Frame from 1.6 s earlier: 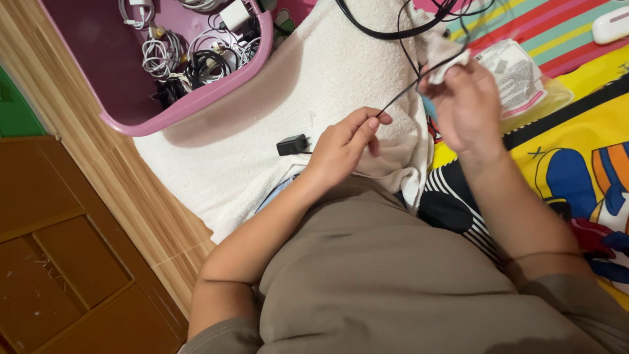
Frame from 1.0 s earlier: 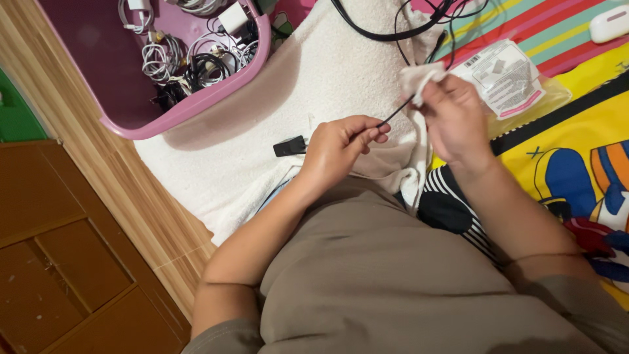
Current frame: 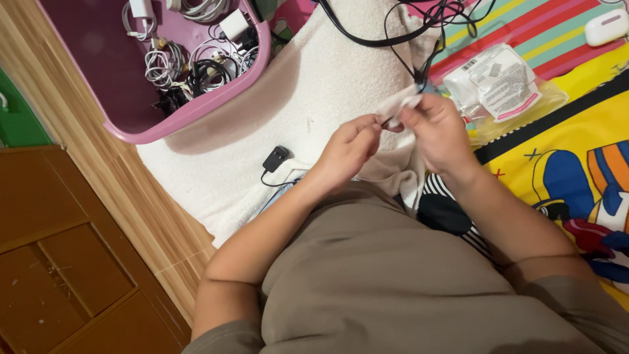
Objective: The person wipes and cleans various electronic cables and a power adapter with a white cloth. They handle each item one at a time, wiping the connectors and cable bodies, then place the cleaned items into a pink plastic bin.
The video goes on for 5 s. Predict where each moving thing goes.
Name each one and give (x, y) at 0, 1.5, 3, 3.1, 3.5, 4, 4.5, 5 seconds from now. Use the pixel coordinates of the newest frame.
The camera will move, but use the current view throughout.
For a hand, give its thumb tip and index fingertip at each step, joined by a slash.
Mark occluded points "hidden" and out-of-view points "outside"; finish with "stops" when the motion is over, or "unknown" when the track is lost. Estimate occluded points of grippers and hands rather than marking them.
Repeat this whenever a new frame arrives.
small white wiping cloth: (399, 103) (539, 30) (549, 49) (549, 50) (526, 53) (489, 44) hidden hidden
thin black cable with power adapter: (387, 121) (470, 114) (478, 118) (479, 118) (476, 117) (445, 126) (457, 90) (445, 81)
thick black looped cable: (381, 37) (381, 37) hidden (435, 30) (338, 14) (327, 33) (329, 43) (330, 42)
left hand: (377, 127)/(390, 135) (408, 63)/(405, 40) unknown
right hand: (400, 109)/(392, 106) (542, 36)/(523, 48) (556, 60)/(554, 59) (557, 58)/(548, 62) (555, 47)/(529, 59) (515, 31)/(490, 44) (487, 52)/(480, 43) (477, 45)/(474, 45)

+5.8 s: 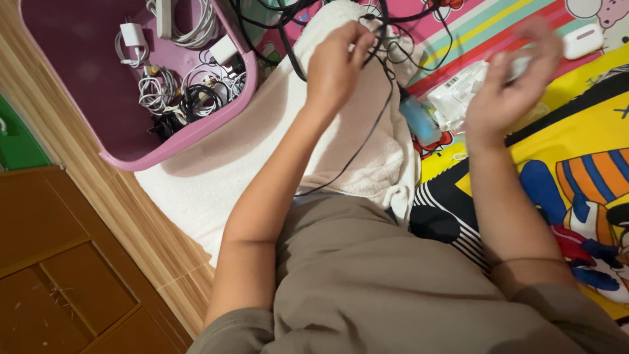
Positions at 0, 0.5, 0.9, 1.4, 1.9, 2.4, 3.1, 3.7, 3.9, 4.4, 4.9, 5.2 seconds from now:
small white wiping cloth: (518, 67) hidden hidden hidden hidden hidden hidden hidden hidden hidden hidden (500, 7)
thin black cable with power adapter: (391, 87) (406, 92) (394, 83) (385, 75) (396, 85) (396, 81) (414, 64) (428, 56) (422, 63) (386, 74) (378, 53) (367, 64)
thick black looped cable: (297, 61) (312, 67) (308, 64) (304, 65) (310, 66) (307, 65) (280, 36) (284, 36) (346, 58) (332, 70) (328, 73) (323, 78)
left hand: (371, 36)/(367, 37) (404, 57)/(398, 57) (398, 37)/(388, 35) (370, 30)/(370, 41) (401, 62)/(396, 58) (387, 54)/(382, 51) (420, 7)/(415, 3) outside (345, 20)/(344, 5) (311, 87)/(314, 71) (295, 98)/(300, 76) (295, 96)/(304, 83)
right hand: (494, 52)/(519, 26) (437, 67)/(440, 57) (458, 58)/(460, 62) (516, 36)/(517, 21) (428, 67)/(436, 31) (502, 35)/(499, 35) (455, 47)/(464, 28) (492, 35)/(500, 30) (488, 35)/(494, 30) (450, 44)/(454, 37) outside outside

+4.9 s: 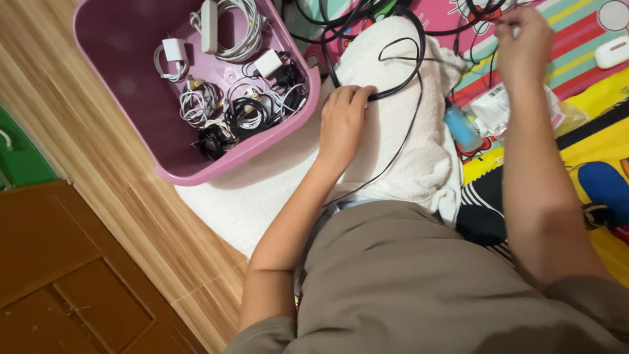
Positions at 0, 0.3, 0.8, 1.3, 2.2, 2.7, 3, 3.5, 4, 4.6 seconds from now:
small white wiping cloth: hidden (569, 33) hidden hidden (409, 99) (434, 85) (456, 72) (494, 48) (426, 111) (377, 147)
thin black cable with power adapter: (423, 74) (433, 81) (377, 70) (406, 95) (377, 110) (398, 86) (444, 52) (433, 56) (409, 127) (385, 125)
thick black looped cable: (388, 88) (383, 93) (400, 95) (400, 86) (388, 53) (374, 8) (374, 8) (370, 61) (364, 84) (364, 84)
left hand: (361, 111)/(371, 90) (362, 108)/(373, 96) (383, 107)/(392, 97) (392, 97)/(399, 80) (380, 68)/(383, 52) (367, 18)/(363, 2) (374, 17)/outside (381, 91)/(365, 48) (400, 143)/(398, 132) (373, 157)/(374, 154)
right hand: (502, 26)/(503, 19) outside/(561, 4) (413, 10)/(406, 10) (416, 76)/(407, 73) (384, 105)/(392, 76) (419, 86)/(415, 69) (494, 49)/(500, 37) (492, 57)/(483, 33) (422, 110)/(432, 95) (382, 140)/(384, 133)

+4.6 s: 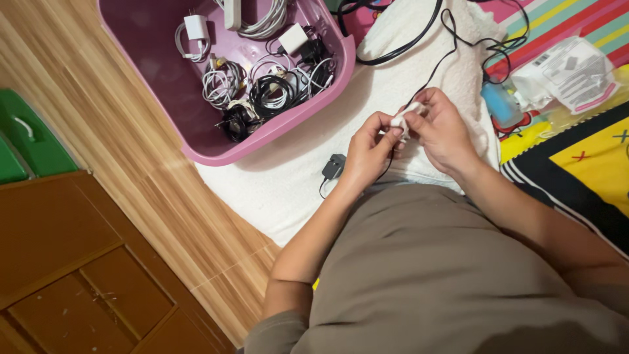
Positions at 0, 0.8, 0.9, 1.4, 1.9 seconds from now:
small white wiping cloth: (405, 120) (425, 109) (432, 98) (450, 67) (452, 73)
thin black cable with power adapter: (415, 96) (411, 124) (410, 123) (415, 105) (414, 111)
left hand: (400, 131)/(401, 128) (396, 146)/(393, 146) (392, 149)/(390, 149) (395, 149)/(393, 148) (383, 152)/(379, 152)
right hand: (411, 113)/(413, 105) (431, 101)/(420, 99) (437, 93)/(428, 90) (455, 62)/(446, 60) (454, 72)/(447, 69)

